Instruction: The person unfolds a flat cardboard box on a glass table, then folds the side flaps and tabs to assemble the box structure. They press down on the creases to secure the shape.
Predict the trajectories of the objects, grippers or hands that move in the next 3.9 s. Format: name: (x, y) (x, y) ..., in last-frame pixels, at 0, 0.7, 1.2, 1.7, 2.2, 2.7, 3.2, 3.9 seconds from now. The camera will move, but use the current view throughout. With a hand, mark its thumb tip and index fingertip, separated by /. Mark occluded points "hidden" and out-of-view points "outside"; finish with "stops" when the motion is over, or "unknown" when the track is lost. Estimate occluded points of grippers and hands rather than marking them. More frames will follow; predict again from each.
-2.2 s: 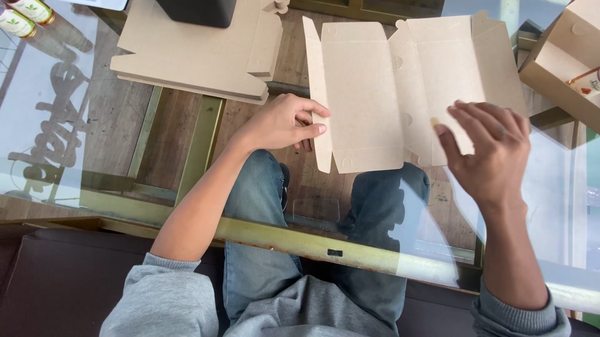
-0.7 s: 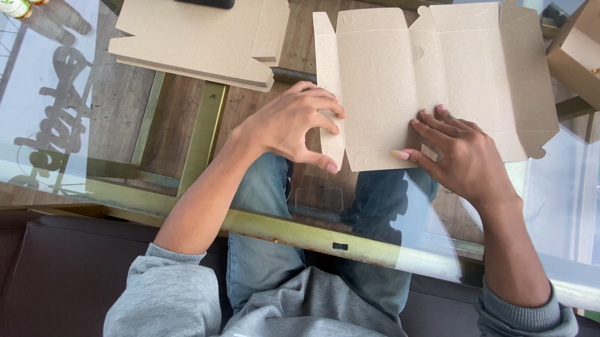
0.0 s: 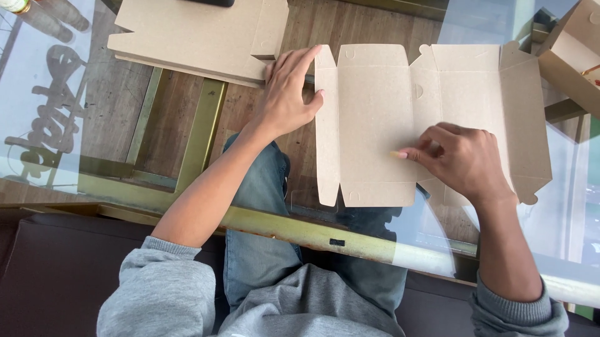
flat brown cardboard box blank: (431, 124) (423, 138) (423, 138) (417, 123) (420, 137) (425, 139) (422, 112) (426, 113)
left hand: (320, 94)/(320, 48) (325, 99)/(323, 54) (317, 87)/(325, 67) (317, 91)/(323, 87) (313, 88)/(313, 92) (313, 69)/(322, 64) (318, 92)/(334, 60) (323, 87)/(332, 49)
right hand: (399, 155)/(425, 151) (385, 134)/(400, 115) (348, 86)/(339, 73) (350, 70)/(333, 82) (324, 99)/(332, 100) (326, 108)/(325, 94) (318, 119)/(321, 112) (317, 117)/(318, 108)

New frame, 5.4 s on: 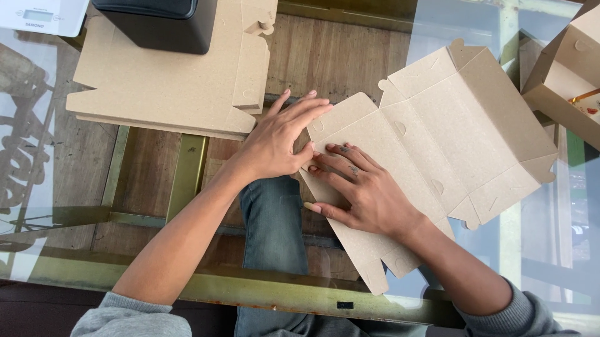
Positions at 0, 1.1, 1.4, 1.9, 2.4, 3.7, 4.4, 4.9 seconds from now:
flat brown cardboard box blank: (431, 154) (425, 153) (421, 153) (408, 137) (414, 131) (407, 127) stops
left hand: (306, 150)/(331, 108) (310, 152)/(340, 129) (303, 115)/(308, 99) (297, 126)/(295, 84) (307, 158)/(312, 109) (306, 161)/(315, 114) (304, 156)/(312, 113) (309, 150)/(307, 105)
right hand: (310, 206)/(311, 173) (314, 200)/(313, 174) (313, 203)/(309, 169) (314, 206)/(301, 172) (323, 204)/(306, 169) (327, 204)/(308, 167) (326, 200)/(306, 171) (316, 202)/(308, 172)

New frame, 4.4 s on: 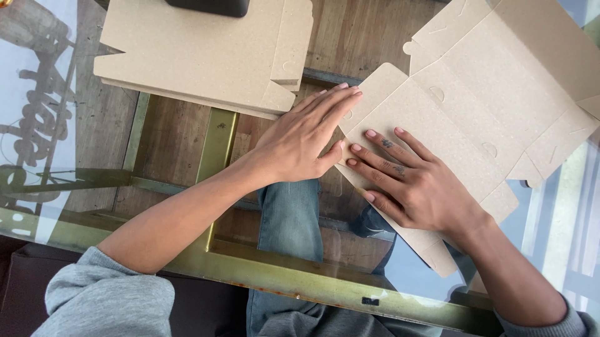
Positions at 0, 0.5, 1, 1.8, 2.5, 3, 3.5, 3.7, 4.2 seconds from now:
flat brown cardboard box blank: (472, 117) (476, 119) (474, 115) (488, 130) (500, 135) (508, 125) (491, 104) (485, 110) (488, 122)
left hand: (343, 142)/(359, 95) (350, 136)/(355, 84) (338, 148)/(339, 137) (385, 226)/(390, 198) (395, 231)/(378, 191) (416, 242)/(386, 186) (409, 234)/(385, 179) (410, 244)/(385, 191) (412, 263)/(386, 212)
right hand: (365, 193)/(347, 160) (354, 193)/(349, 161) (362, 187)/(354, 163) (357, 163)/(355, 159) (369, 170)/(361, 160) (380, 163)/(361, 151) (378, 157)/(359, 151) (379, 172)/(358, 161) (364, 208)/(347, 181)

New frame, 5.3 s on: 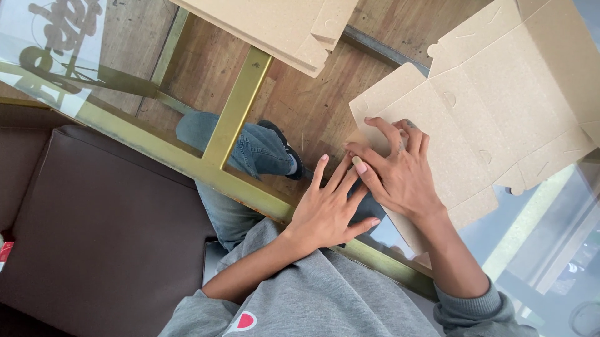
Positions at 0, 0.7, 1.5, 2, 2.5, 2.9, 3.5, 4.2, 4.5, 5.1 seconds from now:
right hand: (358, 163)/(348, 148) (368, 155)/(353, 137) (351, 171)/(342, 147) (357, 163)/(356, 132) (352, 164)/(349, 136) (364, 156)/(356, 132) (357, 161)/(355, 138) (356, 160)/(354, 138) (349, 168)/(348, 144) (358, 157)/(361, 140)

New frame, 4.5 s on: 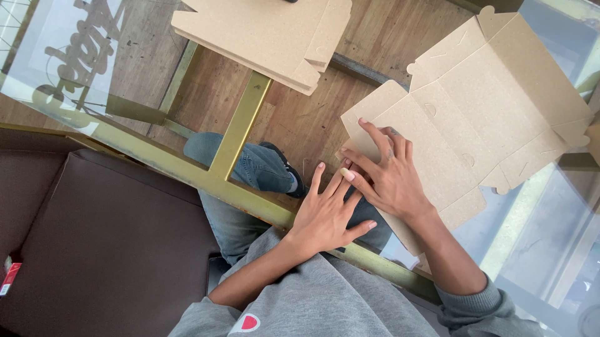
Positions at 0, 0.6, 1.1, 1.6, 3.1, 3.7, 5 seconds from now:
left hand: (372, 221)/(364, 183) (375, 221)/(367, 180) (334, 150)/(333, 138) (349, 149)/(335, 96) (337, 149)/(354, 97) (334, 151)/(353, 105) (345, 142)/(354, 118)
right hand: (344, 173)/(342, 153) (352, 163)/(354, 149) (358, 165)/(357, 158) (358, 167)/(356, 159) (358, 167)/(354, 160) (358, 167)/(355, 159) (356, 163)/(356, 163)

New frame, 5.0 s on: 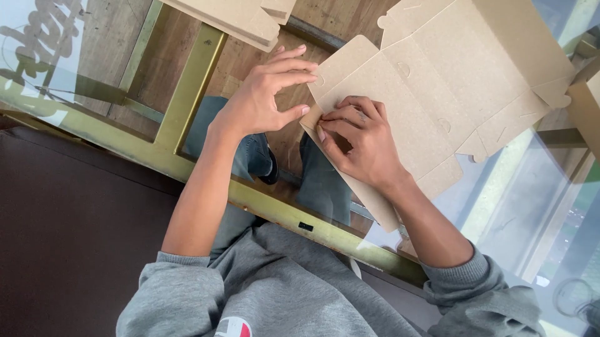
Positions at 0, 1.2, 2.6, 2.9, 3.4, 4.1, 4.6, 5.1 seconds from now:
left hand: (310, 108)/(319, 79) (311, 112)/(338, 52) (321, 109)/(337, 41) (315, 115)/(338, 46) (314, 120)/(343, 49) (316, 113)/(343, 58) (315, 108)/(344, 61) (308, 113)/(343, 49)

